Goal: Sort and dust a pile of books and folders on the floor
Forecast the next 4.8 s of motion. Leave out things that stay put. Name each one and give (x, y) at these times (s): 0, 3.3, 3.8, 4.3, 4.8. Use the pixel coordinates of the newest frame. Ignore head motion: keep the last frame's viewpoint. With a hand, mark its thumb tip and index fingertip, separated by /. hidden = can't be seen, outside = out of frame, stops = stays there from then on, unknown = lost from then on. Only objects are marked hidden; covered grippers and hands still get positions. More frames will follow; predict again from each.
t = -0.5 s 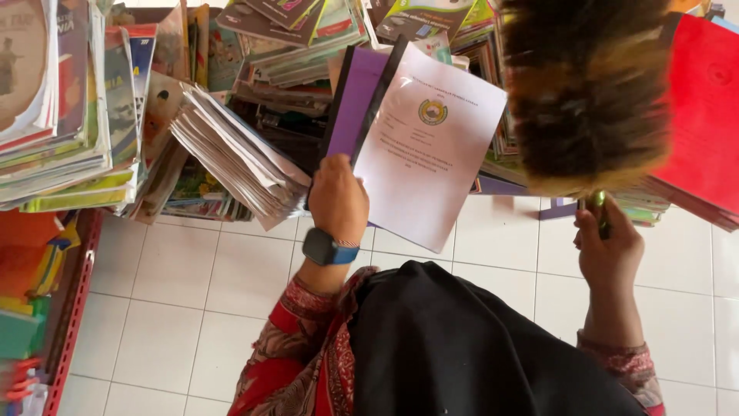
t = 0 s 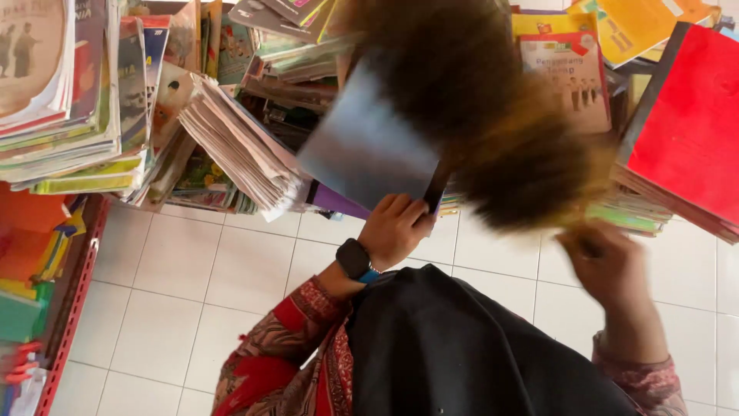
brown feather duster: (479, 116) (515, 84) stops
white report with clear cover and black spine: (379, 141) hidden (599, 160) hidden hidden
blue plastic file holder with papers: (242, 148) (295, 371) (133, 401) outside outside
right hand: (565, 239)/(563, 219) (300, 313)/(286, 311) (168, 329)/(138, 315) outside outside

